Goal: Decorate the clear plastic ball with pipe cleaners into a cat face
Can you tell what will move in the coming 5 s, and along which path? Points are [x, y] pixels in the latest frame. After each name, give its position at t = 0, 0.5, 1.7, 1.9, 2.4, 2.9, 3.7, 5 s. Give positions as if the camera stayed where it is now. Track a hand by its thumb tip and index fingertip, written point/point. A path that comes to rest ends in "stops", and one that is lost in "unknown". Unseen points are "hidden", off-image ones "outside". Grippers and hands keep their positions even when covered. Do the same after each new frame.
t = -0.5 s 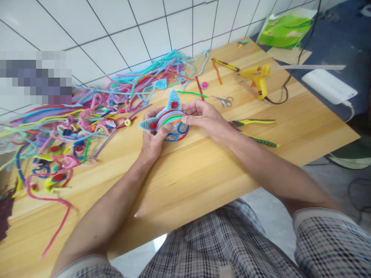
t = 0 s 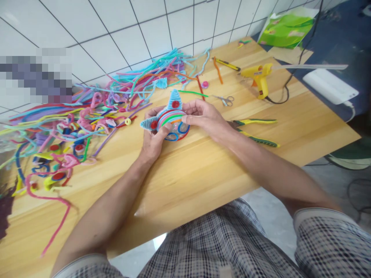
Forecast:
clear ball with pipe cleaner cat face: [172, 124] [173, 124] [177, 118] stops
left hand: [169, 125]/[163, 112] [169, 125]/[164, 114] [169, 123]/[167, 106] stops
right hand: [176, 121]/[182, 110] [175, 122]/[182, 110] [181, 114]/[189, 109] stops

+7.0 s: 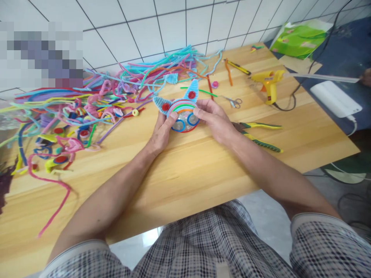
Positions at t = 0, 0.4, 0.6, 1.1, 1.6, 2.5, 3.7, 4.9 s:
left hand: [172, 114]/[175, 100] [172, 114]/[175, 101] [172, 113]/[174, 99] [172, 113]/[173, 99] [174, 115]/[176, 101] [175, 117]/[180, 99] [175, 118]/[177, 102] [185, 127]/[179, 101]
right hand: [188, 109]/[195, 105] [189, 108]/[194, 104] [192, 105]/[195, 105] [199, 94]/[206, 108] [188, 107]/[197, 109] [187, 108]/[199, 109] [188, 109]/[196, 108] [197, 106]/[199, 110]

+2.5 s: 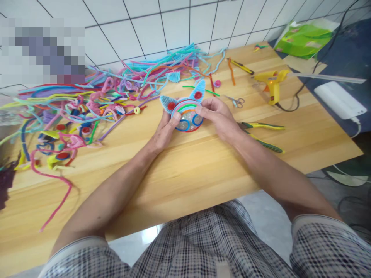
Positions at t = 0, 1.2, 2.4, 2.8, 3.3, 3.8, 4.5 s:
left hand: [177, 115]/[182, 98] [177, 117]/[180, 101] [187, 126]/[181, 99] [182, 117]/[182, 101] [191, 125]/[179, 103] [193, 127]/[179, 104] [195, 128]/[180, 103]
right hand: [190, 107]/[201, 108] [190, 108]/[198, 107] [199, 105]/[201, 109] [196, 107]/[200, 108] [204, 98]/[202, 104] [251, 59]/[246, 66] [237, 104]/[236, 105]

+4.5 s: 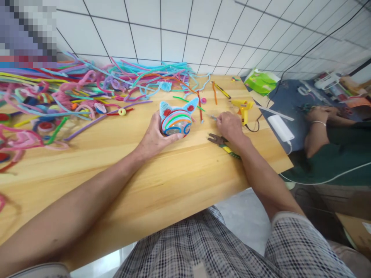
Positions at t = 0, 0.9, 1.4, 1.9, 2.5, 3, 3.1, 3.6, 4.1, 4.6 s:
short light blue pipe cleaner piece: [215, 117] [211, 118] [190, 125] [184, 125] stops
left hand: [183, 137]/[170, 112] [183, 137]/[171, 111] [184, 138]/[172, 110] [178, 130]/[172, 110] [175, 127]/[172, 110] [175, 128]/[172, 111] [175, 128]/[172, 111] [176, 129]/[173, 112] [175, 129]/[172, 112] [172, 128]/[172, 110]
right hand: [218, 120]/[216, 120] [214, 120]/[216, 117] [191, 121]/[196, 124] [190, 123]/[194, 130] [188, 126]/[191, 127] [189, 124]/[191, 128] [189, 124]/[191, 128] [185, 121]/[190, 125] stops

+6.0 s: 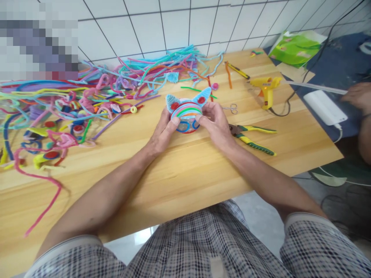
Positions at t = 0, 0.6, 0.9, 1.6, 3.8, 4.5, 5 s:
yellow hot glue gun: [266, 86] [266, 86] [266, 86] [266, 86] [226, 115] [215, 129] [215, 128]
right hand: [191, 114]/[200, 107] [191, 113]/[199, 108] [191, 113]/[199, 108] [191, 113]/[199, 109] [216, 125]/[218, 119] [216, 134]/[211, 131] [216, 133]/[213, 130]

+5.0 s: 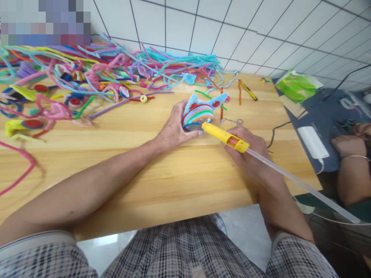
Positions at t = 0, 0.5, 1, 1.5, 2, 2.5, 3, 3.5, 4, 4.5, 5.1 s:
yellow hot glue gun: [227, 137] [227, 137] [227, 137] [228, 136] [231, 135] [235, 132] [238, 130] stops
right hand: [224, 142]/[222, 139] [225, 142]/[222, 138] [225, 141]/[223, 138] [225, 142]/[223, 138] [225, 140]/[226, 138] [231, 140]/[231, 138] [234, 138]/[234, 136] [234, 137]/[231, 133] [233, 137]/[229, 131] [233, 137]/[230, 133] [233, 137]/[232, 135]

